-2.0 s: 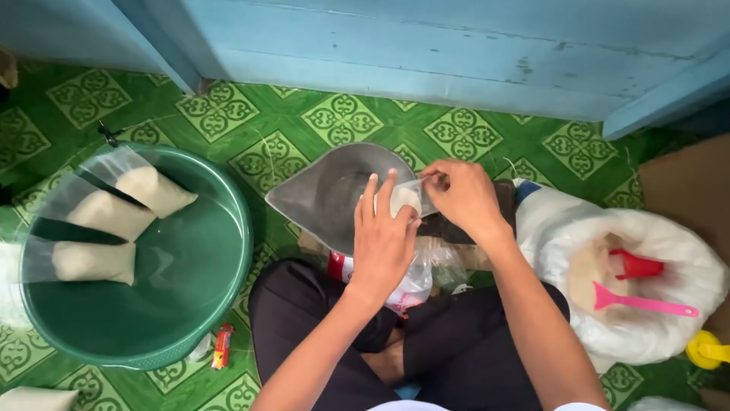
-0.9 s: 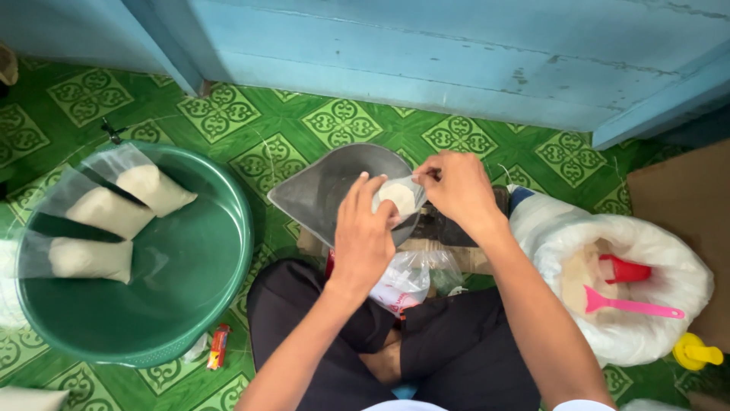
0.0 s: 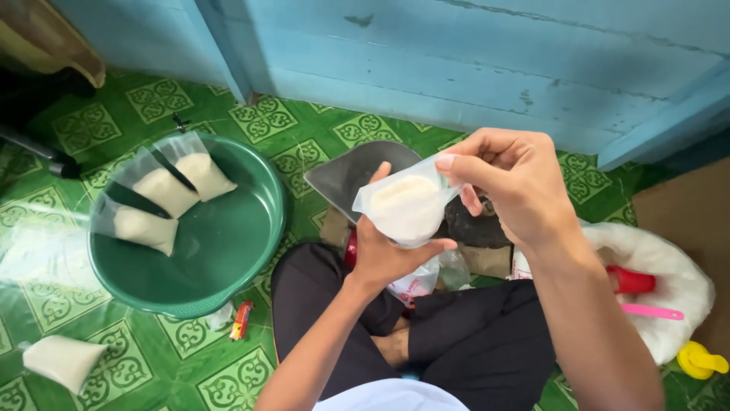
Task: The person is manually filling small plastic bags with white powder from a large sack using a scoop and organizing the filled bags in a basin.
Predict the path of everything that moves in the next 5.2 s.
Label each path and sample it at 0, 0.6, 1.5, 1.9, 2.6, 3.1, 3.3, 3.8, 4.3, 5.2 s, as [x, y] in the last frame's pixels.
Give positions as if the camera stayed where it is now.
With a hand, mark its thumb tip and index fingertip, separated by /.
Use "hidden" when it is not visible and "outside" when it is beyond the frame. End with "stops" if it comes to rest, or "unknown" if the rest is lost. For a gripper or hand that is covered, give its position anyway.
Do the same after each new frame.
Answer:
clear bag filled with white powder: [405, 205] [401, 227] [412, 274] [412, 266] [403, 263] [403, 283] [384, 272] [363, 293] [288, 266] [146, 233]
left hand: [451, 248]/[391, 176] [424, 280]/[397, 227] [455, 311]/[408, 257] [440, 302]/[408, 250] [424, 290]/[398, 248] [424, 310]/[396, 262] [405, 297]/[379, 260] [391, 317]/[381, 260] [304, 300]/[305, 296] [284, 347]/[253, 373]
right hand: [441, 161]/[439, 162] [511, 232]/[491, 171] [464, 262]/[424, 230] [459, 243]/[420, 221] [451, 250]/[424, 227] [439, 241]/[417, 219] [448, 251]/[428, 230] [389, 261]/[374, 264] [322, 216]/[318, 230] [160, 210]/[159, 209]

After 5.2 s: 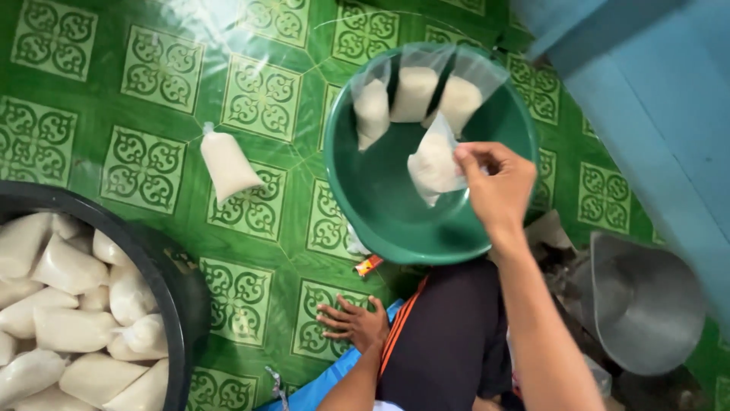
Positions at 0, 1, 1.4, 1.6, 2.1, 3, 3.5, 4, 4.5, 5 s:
clear bag filled with white powder: [435, 163] [353, 164] [351, 170] [355, 163] [357, 165] [351, 159] stops
left hand: [372, 299]/[336, 297] [371, 301]/[339, 301] [373, 303]/[340, 301] [374, 304]/[340, 300] [374, 303]/[341, 300] [377, 308]/[341, 305] [375, 305]/[339, 300] [366, 299]/[334, 297] [356, 279]/[334, 272] [472, 374]/[480, 333]
right hand: [460, 150]/[461, 148] [341, 152]/[346, 154] [350, 148]/[349, 151] [358, 136]/[360, 140] [347, 141]/[363, 128] [330, 153]/[330, 155] [394, 168]/[423, 115] [441, 384]/[439, 368] outside outside

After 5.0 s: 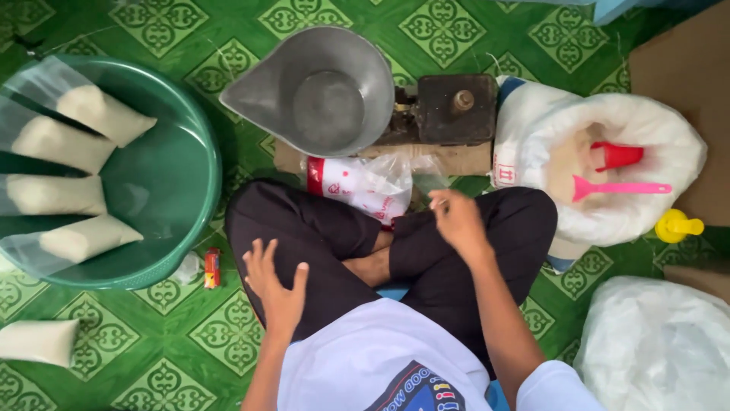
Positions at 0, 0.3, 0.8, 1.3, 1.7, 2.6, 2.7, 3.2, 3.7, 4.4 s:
small clear plastic bag: hidden hidden hidden hidden hidden [400, 191] [405, 190] [439, 196] [415, 191] [430, 192]
left hand: [303, 267]/[274, 240] [361, 232]/[349, 202] [357, 209]/[356, 191] [371, 202]/[377, 196] [364, 184]/[368, 164] [388, 222]/[382, 167] [386, 224]/[385, 169] [385, 226]/[395, 170] [399, 225]/[404, 173] [421, 211]/[421, 185]
right hand: [439, 203]/[431, 197] [422, 176]/[413, 166] [396, 211]/[398, 204] [402, 214]/[405, 216] [384, 190]/[387, 194] [405, 199]/[404, 192] [414, 195]/[416, 193] [454, 196]/[460, 196] [422, 190]/[427, 189] [447, 179]/[444, 193]

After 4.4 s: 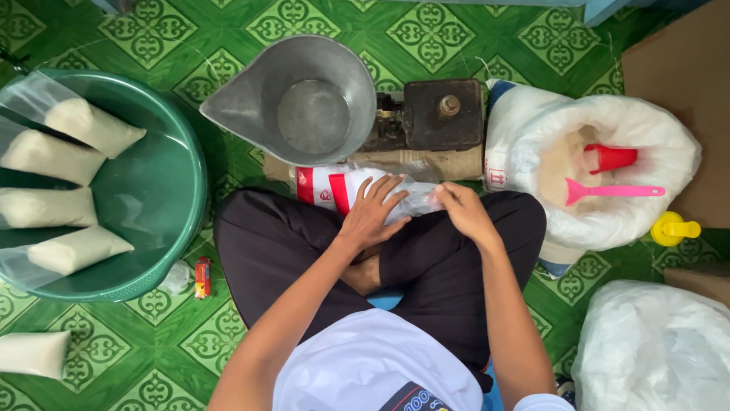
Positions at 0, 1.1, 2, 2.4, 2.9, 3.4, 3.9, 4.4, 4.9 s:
small clear plastic bag: [417, 200] [435, 229] [278, 247] [236, 256] [236, 237] [252, 246] [264, 249] [291, 249] [253, 240]
left hand: [410, 219]/[409, 193] [393, 225]/[391, 204] [213, 244]/[216, 235] [259, 278]/[226, 245] [236, 262]/[215, 233] [287, 260]/[253, 227] [255, 265]/[245, 223] [272, 272]/[274, 238] [253, 265]/[249, 242]
right hand: [434, 187]/[432, 201] [472, 184]/[462, 204] [323, 210]/[323, 209] [261, 244]/[257, 245] [284, 219]/[283, 223] [266, 246]/[267, 237] [284, 237]/[273, 223] [304, 213]/[292, 206] [291, 258]/[279, 270]

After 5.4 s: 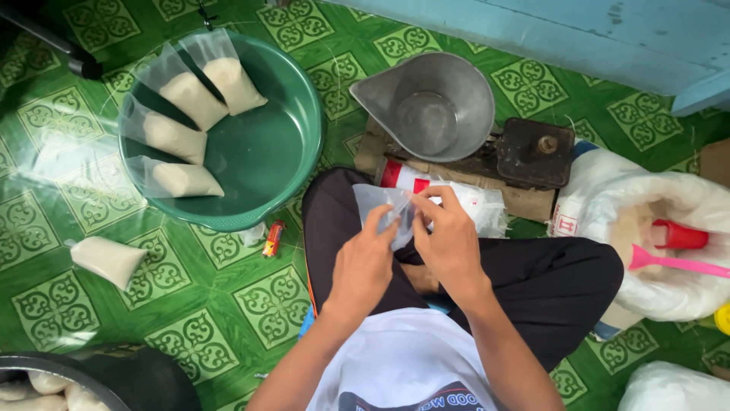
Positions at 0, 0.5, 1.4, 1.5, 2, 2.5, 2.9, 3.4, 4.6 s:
small clear plastic bag: [386, 211] [421, 222] [599, 253] [609, 252] [627, 244] [627, 246] [629, 244] [638, 234] [646, 219]
pink plastic scoop: [670, 263] [670, 263] [670, 263] [670, 263] [631, 266] [632, 256] [635, 248] [652, 261] [678, 267]
left hand: [386, 249]/[399, 227] [408, 238]/[415, 210] [582, 252]/[597, 231] [591, 249]/[606, 229] [612, 243]/[623, 224] [615, 245]/[623, 226] [616, 241]/[625, 222] [626, 232]/[638, 212] [639, 217]/[648, 197]
right hand: [419, 214]/[408, 200] [450, 229]/[432, 217] [643, 249]/[635, 240] [666, 243]/[662, 236] [638, 285]/[637, 282] [627, 274]/[622, 274] [635, 261]/[626, 260] [655, 273]/[647, 273] [680, 285]/[676, 282]

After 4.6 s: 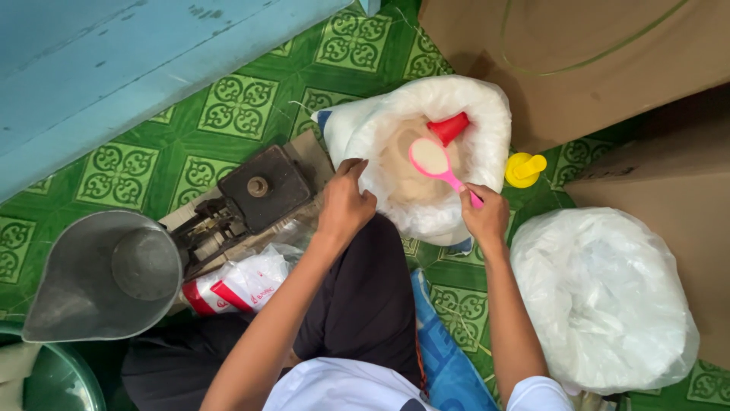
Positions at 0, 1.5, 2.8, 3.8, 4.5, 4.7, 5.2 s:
small clear plastic bag: [375, 185] [387, 188] [380, 189] [386, 181] [395, 175] stops
pink plastic scoop: [449, 177] [435, 175] [447, 178] [418, 168] [441, 180] [447, 182] [440, 179]
left hand: [366, 193]/[364, 163] [389, 192]/[391, 162] [375, 197]/[375, 163] [375, 198]/[375, 161] [388, 186]/[387, 149] stops
right hand: [463, 189]/[463, 184] [453, 173]/[457, 172] [473, 172]/[483, 172] [422, 185]/[423, 177] [452, 186]/[453, 184] [458, 185]/[457, 185] [461, 185]/[459, 190]

